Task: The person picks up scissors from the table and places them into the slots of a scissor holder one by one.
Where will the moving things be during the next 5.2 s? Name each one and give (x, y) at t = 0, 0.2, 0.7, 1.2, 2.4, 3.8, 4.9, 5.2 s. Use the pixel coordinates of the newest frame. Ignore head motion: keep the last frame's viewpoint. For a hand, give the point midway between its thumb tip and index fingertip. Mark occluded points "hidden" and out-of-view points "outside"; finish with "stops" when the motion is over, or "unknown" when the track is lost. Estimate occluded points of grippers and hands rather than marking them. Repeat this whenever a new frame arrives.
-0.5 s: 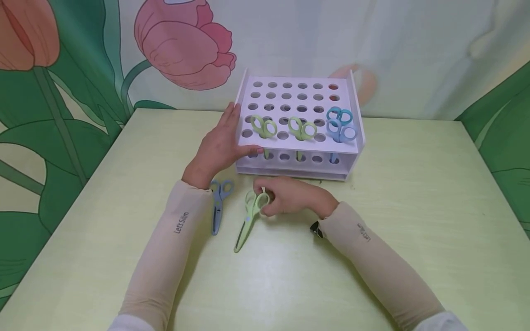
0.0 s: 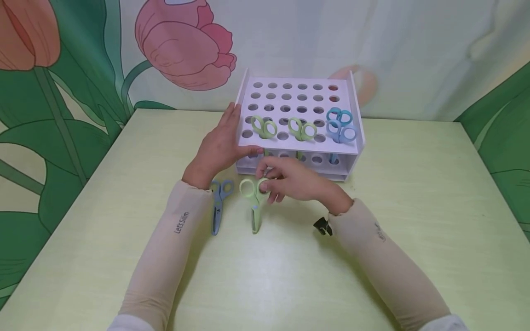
light green scissors: (256, 202) (262, 196) (297, 134) (325, 94) (304, 112) (301, 117) stops
right hand: (260, 182) (264, 175) (311, 121) (341, 96) (310, 107) (341, 108) (337, 132) (338, 133)

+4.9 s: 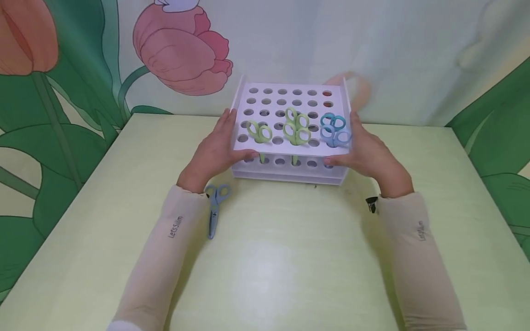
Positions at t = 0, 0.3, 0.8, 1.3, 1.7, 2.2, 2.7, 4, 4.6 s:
light blue scissors: (214, 208) (214, 208) (214, 208) (215, 207) (215, 207) (226, 196) (234, 182) (251, 102) (260, 115)
left hand: (248, 135) (241, 136) (222, 161) (214, 187) (212, 194) (218, 187) (231, 169) (238, 97) (252, 112)

